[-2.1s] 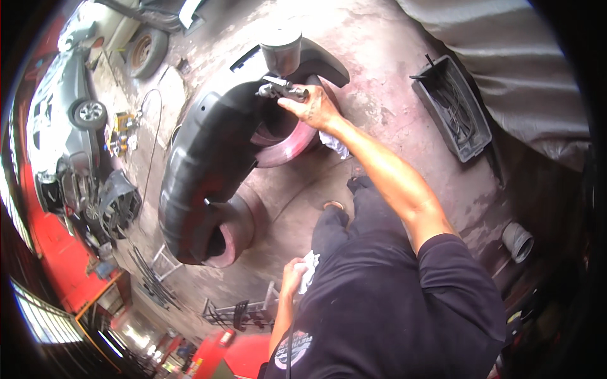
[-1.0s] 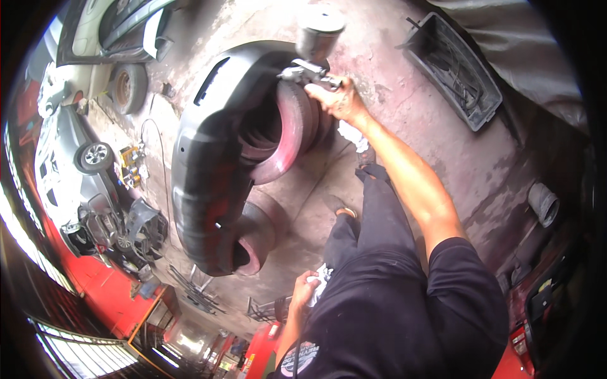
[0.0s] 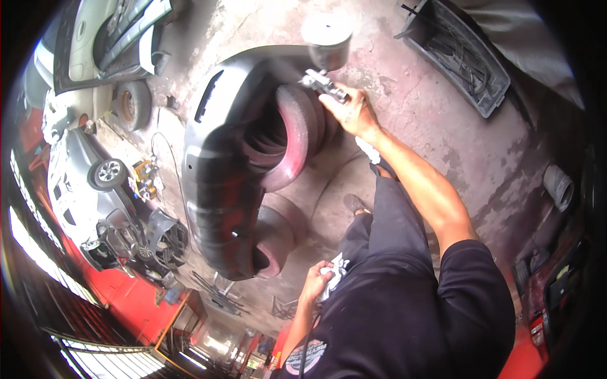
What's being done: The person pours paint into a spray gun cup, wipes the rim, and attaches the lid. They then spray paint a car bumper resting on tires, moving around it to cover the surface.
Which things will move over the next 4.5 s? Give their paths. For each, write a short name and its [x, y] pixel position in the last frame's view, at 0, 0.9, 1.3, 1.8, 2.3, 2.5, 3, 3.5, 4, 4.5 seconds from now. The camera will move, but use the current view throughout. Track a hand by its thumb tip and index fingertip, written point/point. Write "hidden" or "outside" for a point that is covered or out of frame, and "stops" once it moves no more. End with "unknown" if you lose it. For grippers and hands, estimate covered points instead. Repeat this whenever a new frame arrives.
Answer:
metal spray gun with paint cup: [324, 68] [366, 86] [357, 97] [271, 204] [259, 243] [256, 227] [254, 267] [249, 263] [244, 279] [256, 294]
crumpled white rag: [334, 274] [337, 284] [342, 282] [348, 279] [339, 292] [351, 294] [344, 297] [342, 300] [340, 310] [344, 313]
left hand: [333, 275]/[334, 269] [335, 284]/[336, 279] [341, 283]/[342, 277] [346, 281]/[346, 274] [337, 292]/[336, 288] [348, 292]/[348, 289] [341, 298]/[341, 294] [338, 300]/[338, 297] [337, 310]/[337, 307] [341, 313]/[342, 310]
right hand: [323, 99]/[326, 89] [351, 101]/[355, 107] [344, 116]/[351, 114] [288, 219]/[285, 210] [280, 254]/[275, 249] [270, 238]/[273, 229] [270, 274]/[267, 269] [263, 270]/[263, 265] [257, 282]/[259, 278] [266, 296]/[262, 292]

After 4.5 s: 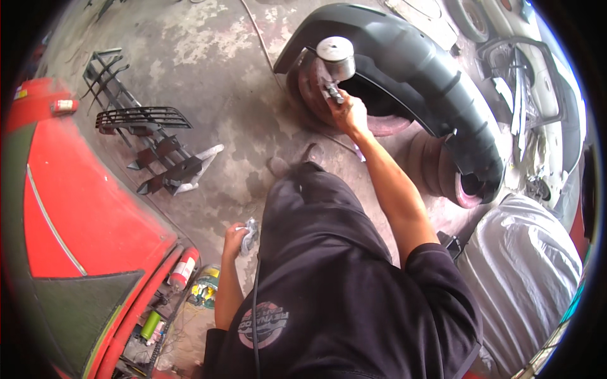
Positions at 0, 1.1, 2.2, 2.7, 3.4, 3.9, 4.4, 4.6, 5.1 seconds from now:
metal spray gun with paint cup: [333, 76] [300, 59] [273, 75] [433, 69] [380, 10] [409, 5] outside [438, 18] [370, 2]
crumpled white rag: [249, 234] [188, 211] [182, 224] [192, 186] [214, 181] [201, 135] [189, 125] [193, 124] [192, 100]
left hand: [247, 230]/[247, 226] [188, 208]/[191, 205] [183, 216]/[186, 213] [192, 183]/[194, 178] [216, 175]/[218, 173] [203, 129]/[207, 127] [191, 119]/[194, 117] [195, 117]/[197, 116] [195, 94]/[199, 92]
right hand: [330, 98]/[337, 92] [294, 78]/[301, 74] [268, 95]/[275, 91] [403, 71]/[411, 80] [359, 20]/[365, 24] [386, 11]/[397, 18] outside/[360, 3] [407, 20]/[418, 28] [354, 12]/[361, 15]

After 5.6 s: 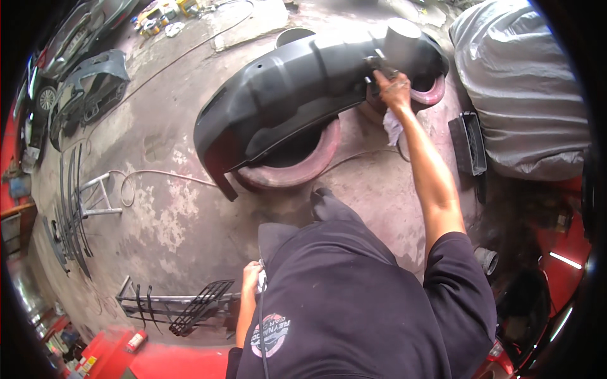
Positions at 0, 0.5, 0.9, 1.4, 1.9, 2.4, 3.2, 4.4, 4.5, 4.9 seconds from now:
metal spray gun with paint cup: [391, 57] [444, 62] [324, 76] [260, 106] [428, 53] [476, 61] [337, 67] [460, 72] [470, 74] [456, 79]
crumpled white rag: [262, 277] [278, 268] [273, 267] [267, 267] [306, 254] [308, 255] [312, 255] [322, 246] stops
left hand: [260, 267]/[261, 265] [278, 266]/[277, 262] [273, 261]/[270, 252] [266, 261]/[267, 254] [305, 241]/[305, 235] [321, 246]/[319, 241] [314, 248]/[311, 241] [324, 236]/[323, 229] stops
right hand: [376, 72]/[380, 76] [428, 71]/[431, 75] [316, 101]/[324, 101] [268, 139]/[271, 130] [418, 65]/[419, 70] [464, 66]/[467, 69] [336, 93]/[341, 91] [450, 81]/[449, 87] [459, 82]/[460, 85] [444, 89]/[446, 93]

